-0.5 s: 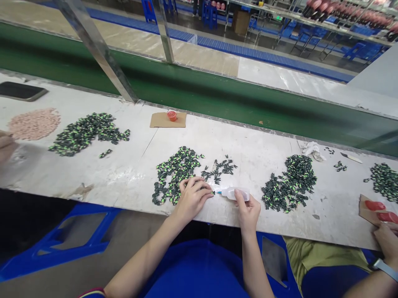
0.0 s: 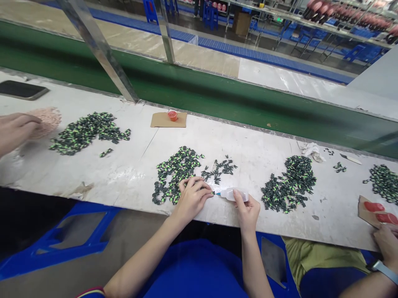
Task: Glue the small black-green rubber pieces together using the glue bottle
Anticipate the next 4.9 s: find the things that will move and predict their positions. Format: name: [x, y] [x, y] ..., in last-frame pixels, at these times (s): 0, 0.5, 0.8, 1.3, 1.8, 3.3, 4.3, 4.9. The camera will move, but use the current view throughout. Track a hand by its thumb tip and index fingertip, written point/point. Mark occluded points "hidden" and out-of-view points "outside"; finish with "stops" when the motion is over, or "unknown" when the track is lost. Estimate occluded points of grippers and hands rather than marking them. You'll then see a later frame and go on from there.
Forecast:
white glue bottle with blue tip: [234, 195] [261, 188] [261, 194] [260, 198] [260, 198] [260, 198] [261, 197] [233, 198]
black-green rubber piece: [213, 193] [213, 192] [206, 191] [205, 188] [211, 187] [219, 199] hidden hidden
small black rubber piece: hidden hidden hidden hidden [214, 187] [221, 198] hidden hidden
left hand: [210, 191]/[211, 196] [210, 190]/[212, 194] [202, 190]/[206, 192] [201, 187]/[205, 187] [205, 186]/[210, 185] [210, 194]/[219, 199] [200, 190]/[206, 191] [207, 190]/[211, 187]
right hand: [235, 191]/[235, 203] [255, 188]/[255, 189] [258, 187]/[273, 183] [220, 180]/[216, 182] [217, 188]/[212, 189] [219, 201]/[223, 207] [254, 194]/[261, 196] [225, 198]/[232, 193]

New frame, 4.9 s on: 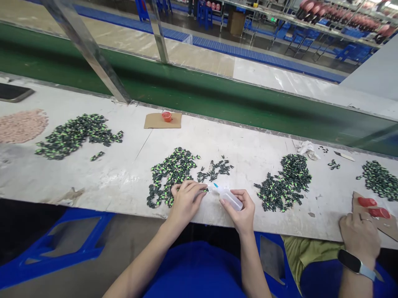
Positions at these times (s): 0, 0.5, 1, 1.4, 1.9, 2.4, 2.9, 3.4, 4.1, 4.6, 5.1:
white glue bottle with blue tip: [229, 198] [229, 193] [227, 191] [227, 190] [234, 190] [253, 179] stops
black-green rubber piece: [206, 190] [206, 190] [206, 190] [206, 190] [206, 189] [207, 190] [205, 187] [211, 188] [217, 192] [219, 196] [218, 199]
small black rubber piece: hidden hidden hidden hidden hidden hidden hidden [213, 187] [219, 191] [220, 195] [219, 199]
left hand: [203, 191]/[207, 188] [203, 190]/[205, 184] [202, 190]/[204, 184] [202, 190]/[204, 183] [202, 191]/[204, 184] [202, 190]/[206, 190] [199, 188]/[205, 187] [205, 189]/[211, 188] [213, 193]/[217, 191] [213, 193]/[220, 196] [212, 195]/[220, 198]
right hand: [222, 198]/[229, 194] [226, 189]/[225, 193] [226, 187]/[226, 194] [225, 187]/[225, 192] [234, 187]/[232, 193] [247, 177]/[252, 176] [231, 175]/[225, 171] [214, 187]/[215, 185] [220, 192]/[221, 192] [220, 198]/[222, 194] [218, 200]/[221, 193]

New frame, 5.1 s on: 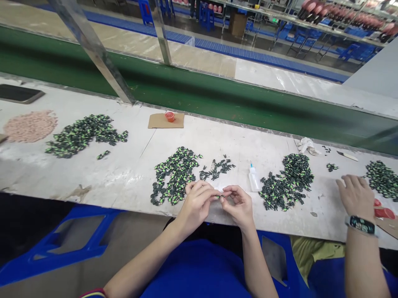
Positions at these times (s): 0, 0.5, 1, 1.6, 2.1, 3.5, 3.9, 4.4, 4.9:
white glue bottle with blue tip: [254, 179] [254, 179] [252, 178] [248, 194] [241, 196] [255, 194] [251, 170] [244, 168] [244, 168]
black-green rubber piece: hidden hidden hidden [216, 193] [217, 192] [218, 191] [219, 192] [215, 186] [212, 186]
left hand: [214, 193]/[222, 196] [199, 181]/[204, 180] [192, 177]/[197, 182] [215, 194]/[218, 193] [214, 192]/[217, 191] [214, 192]/[217, 191] [214, 192]/[219, 192] [210, 186]/[215, 187] [209, 186]/[215, 186]
right hand: [220, 198]/[223, 192] [279, 190]/[281, 190] [248, 178]/[254, 177] [240, 193]/[242, 194] [238, 193]/[236, 198] [250, 191]/[249, 191] [248, 172]/[253, 169] [233, 166]/[231, 169] [215, 186]/[214, 185]

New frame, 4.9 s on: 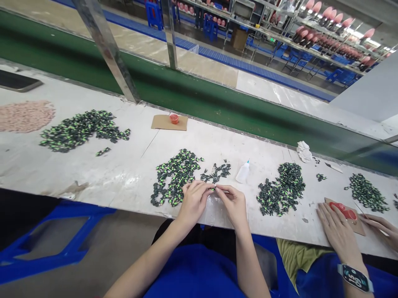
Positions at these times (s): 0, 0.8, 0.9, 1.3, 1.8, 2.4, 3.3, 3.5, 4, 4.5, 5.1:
white glue bottle with blue tip: [243, 172] [243, 172] [243, 172] [243, 172] [243, 172] [252, 171] [237, 196] [236, 196] [235, 197] [238, 198] [247, 190]
black-green rubber piece: [213, 189] [222, 198] [222, 200] [222, 201] hidden hidden hidden hidden hidden hidden hidden
small black rubber piece: [216, 187] [224, 197] [224, 199] [223, 201] hidden hidden hidden hidden hidden hidden hidden
black-green rubber piece: hidden hidden hidden hidden hidden hidden [212, 194] [213, 194] [213, 194] [212, 194] [204, 196]
left hand: [210, 189]/[215, 189] [219, 198]/[223, 199] [217, 197]/[223, 199] [217, 198]/[224, 201] [198, 175]/[204, 173] [201, 171]/[205, 177] [209, 192]/[213, 187] [209, 192]/[212, 188] [209, 192]/[210, 190] [209, 193]/[210, 192] [201, 195]/[205, 192]
right hand: [216, 189]/[214, 188] [223, 201]/[226, 192] [223, 202]/[227, 191] [221, 201]/[224, 194] [269, 189]/[270, 190] [244, 175]/[249, 174] [237, 192]/[236, 199] [235, 192]/[234, 199] [235, 192]/[235, 200] [240, 193]/[239, 201] [215, 180]/[217, 180]

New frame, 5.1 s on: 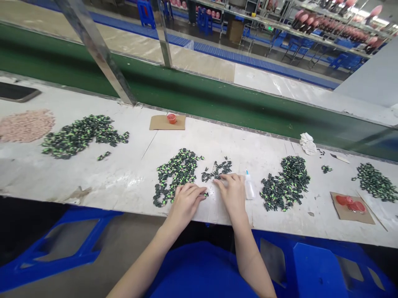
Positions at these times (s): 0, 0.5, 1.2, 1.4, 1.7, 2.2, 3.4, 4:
white glue bottle with blue tip: [249, 186] [249, 186] [249, 186] [249, 186] [249, 186] [249, 186] [239, 196] [235, 195]
black-green rubber piece: [206, 195] [207, 189] [213, 193] [215, 198] [217, 201] [261, 190] hidden hidden
small black rubber piece: hidden [223, 178] [216, 192] [217, 198] [218, 201] [262, 190] hidden hidden
left hand: [203, 194]/[207, 191] [203, 190]/[208, 190] [207, 192]/[215, 193] [210, 195]/[217, 198] [210, 199]/[220, 200] [206, 190]/[215, 184] [210, 192]/[213, 192] [210, 190]/[213, 194]
right hand: [216, 178]/[218, 177] [226, 181]/[220, 179] [215, 195]/[213, 191] [216, 200]/[217, 189] [216, 203]/[218, 194] [261, 193]/[262, 190] [237, 192]/[238, 200] [234, 190]/[237, 201]

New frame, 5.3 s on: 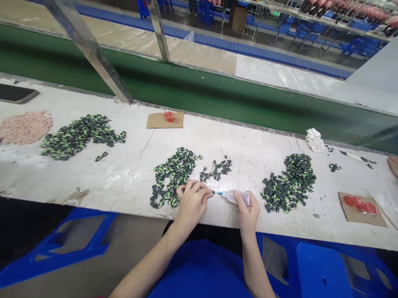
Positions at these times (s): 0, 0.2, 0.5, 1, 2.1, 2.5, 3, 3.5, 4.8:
white glue bottle with blue tip: [236, 196] [252, 189] [250, 182] [250, 182] [250, 182] [250, 182] [250, 182] [250, 182] [235, 198]
black-green rubber piece: [213, 192] [210, 195] [195, 190] [189, 190] [213, 195] [218, 193] [219, 197] hidden hidden
left hand: [208, 191]/[212, 195] [206, 192]/[209, 197] [189, 190]/[195, 193] [185, 187]/[189, 187] [212, 197]/[215, 194] [213, 194]/[217, 192] [210, 195]/[220, 197] [195, 176]/[198, 174] [209, 190]/[212, 190]
right hand: [237, 191]/[242, 204] [249, 188]/[252, 189] [227, 178]/[233, 173] unknown

